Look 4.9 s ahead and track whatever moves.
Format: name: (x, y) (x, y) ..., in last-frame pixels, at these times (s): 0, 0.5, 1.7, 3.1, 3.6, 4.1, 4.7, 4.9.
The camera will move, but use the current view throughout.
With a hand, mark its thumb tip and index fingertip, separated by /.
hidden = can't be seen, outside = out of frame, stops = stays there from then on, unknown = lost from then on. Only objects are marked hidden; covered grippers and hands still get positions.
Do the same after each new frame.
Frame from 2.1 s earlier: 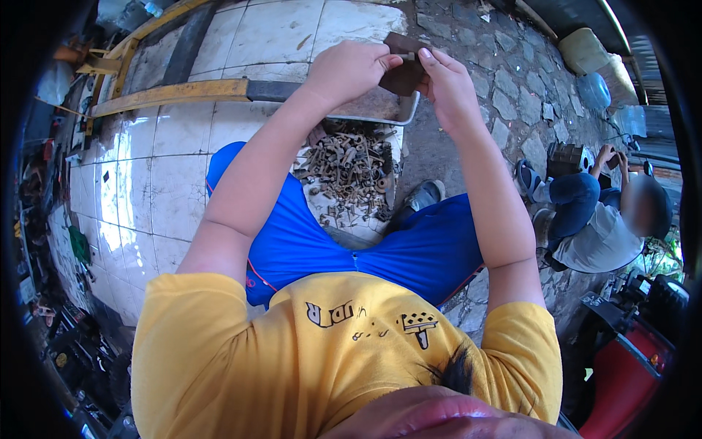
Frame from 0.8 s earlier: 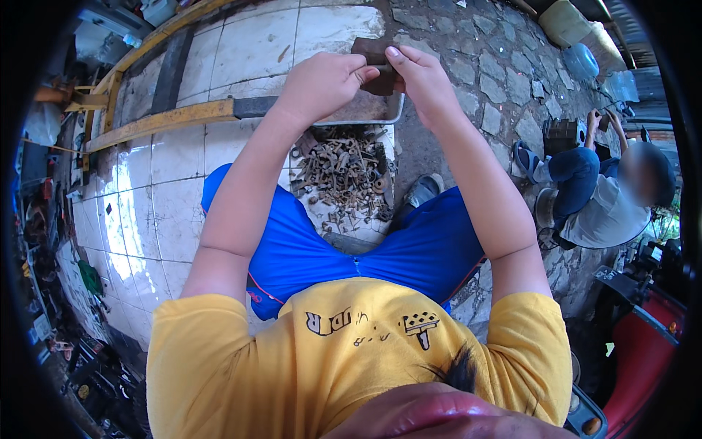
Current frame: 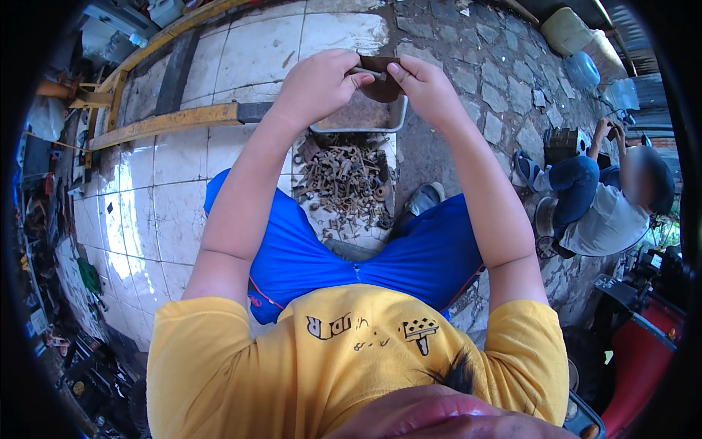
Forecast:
brown sandpaper sheet: (382, 81) (388, 81) (384, 92) (382, 97) (388, 91) (384, 94) (390, 84) (386, 89)
right hand: (389, 67)/(392, 76) (386, 68)/(384, 70) (385, 71)/(385, 83) (389, 66)/(378, 74) (394, 63)/(382, 71) (389, 68)/(379, 75) (394, 63)/(380, 68) (394, 63)/(380, 68)

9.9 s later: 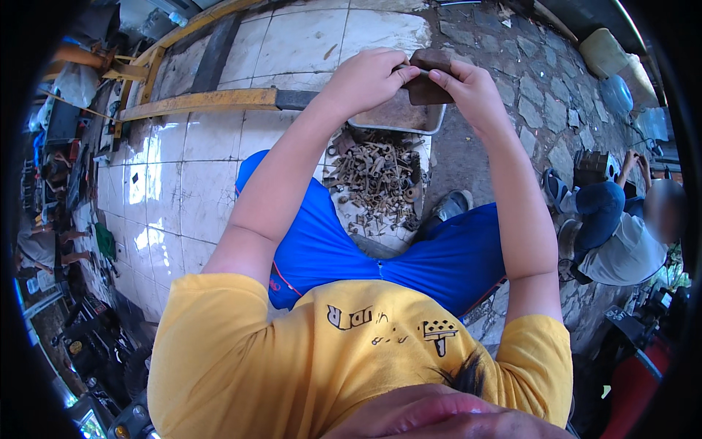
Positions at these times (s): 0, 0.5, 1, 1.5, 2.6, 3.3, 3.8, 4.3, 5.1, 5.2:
metal bolt: (418, 71) (420, 68) (420, 69) (417, 67) (414, 66) (412, 67) (411, 68) (417, 41) (423, 59) (424, 61)
left hand: (412, 73)/(401, 69) (415, 68)/(407, 62) (406, 68)/(404, 60) (408, 68)/(404, 61) (403, 66)/(399, 58) (403, 67)/(400, 60) (405, 69)/(404, 61) (422, 51)/(420, 50) (414, 61)/(404, 61) (410, 60)/(404, 61)

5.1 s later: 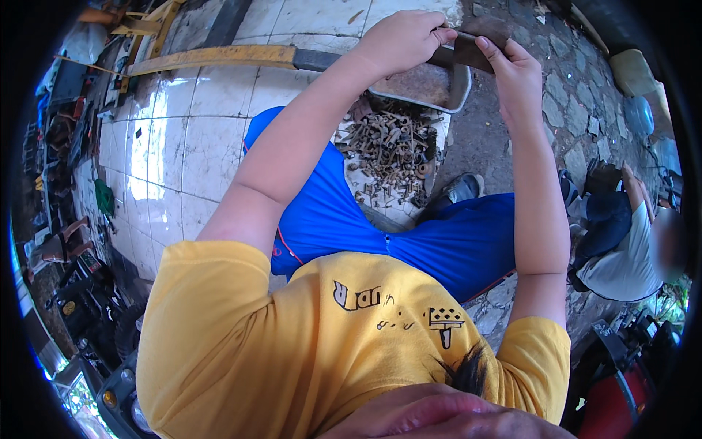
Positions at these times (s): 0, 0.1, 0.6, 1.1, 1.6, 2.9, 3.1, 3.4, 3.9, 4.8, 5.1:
brown sandpaper sheet: (472, 49) (470, 49) (465, 59) (460, 58) (463, 56) (453, 59) (463, 52) (456, 55) stops
left hand: (453, 35)/(440, 34) (449, 34)/(441, 33) (442, 34)/(443, 33) (438, 33)/(439, 33) stops
right hand: (479, 39)/(473, 38) (480, 38)/(471, 38) (482, 39)/(463, 44) (479, 39)/(459, 43) (481, 39)/(461, 44) (477, 39)/(457, 42) (485, 37)/(464, 39) (479, 40)/(460, 42) (479, 40)/(460, 39) (478, 48)/(472, 38) (472, 52)/(467, 34)

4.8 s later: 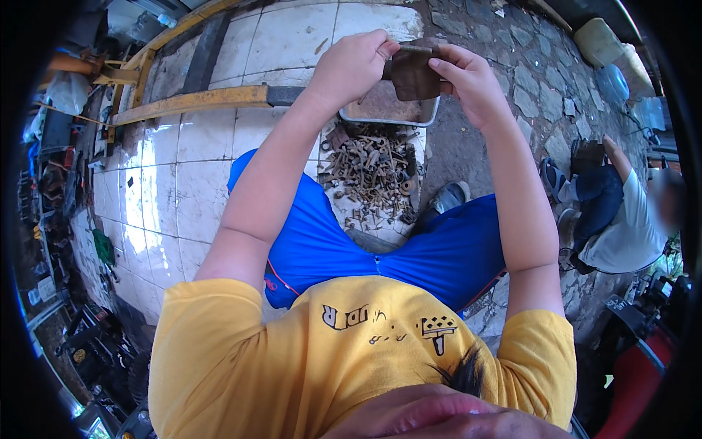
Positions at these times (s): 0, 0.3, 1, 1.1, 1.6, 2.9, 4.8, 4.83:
metal bolt: (412, 49) (413, 52) (412, 54) (414, 53) (407, 53) (407, 60) (404, 69) (404, 71)
left hand: (392, 46)/(384, 51) (392, 49)/(386, 54) (390, 50)/(387, 53) (391, 50)/(387, 54) (401, 51)/(392, 48) (396, 59)/(390, 58) (395, 67)/(389, 65) (395, 68)/(390, 65)
right hand: (432, 60)/(425, 50) (426, 65)/(420, 48) (418, 70)/(415, 51) (417, 70)/(413, 52) (427, 58)/(423, 49) (429, 52)/(421, 56) (426, 60)/(418, 65) (422, 63)/(416, 68)

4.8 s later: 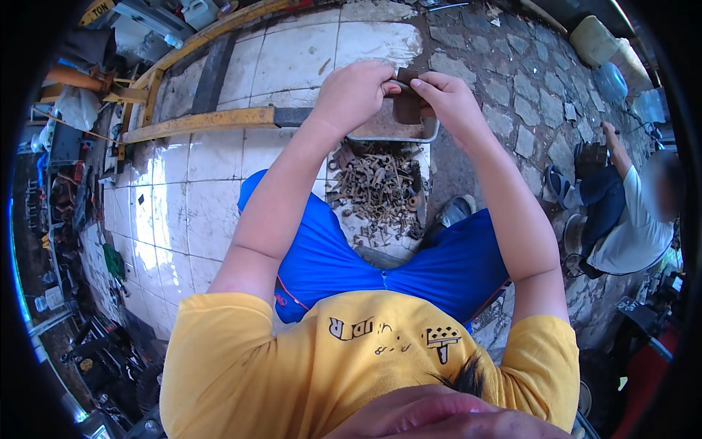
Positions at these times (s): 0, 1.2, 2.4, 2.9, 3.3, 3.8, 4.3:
brown sandpaper sheet: (408, 99) (408, 94) (427, 97) (424, 107) (423, 109) (417, 109) (417, 112)
metal bolt: (401, 86) (402, 78) (414, 66) (408, 75) (407, 76) (402, 76) (402, 80)
left hand: (393, 84)/(388, 81) (396, 79)/(392, 76) (403, 74)/(390, 82) (404, 74)/(389, 73) (399, 77)/(390, 73) (400, 74)/(392, 70) (401, 82)/(392, 76)

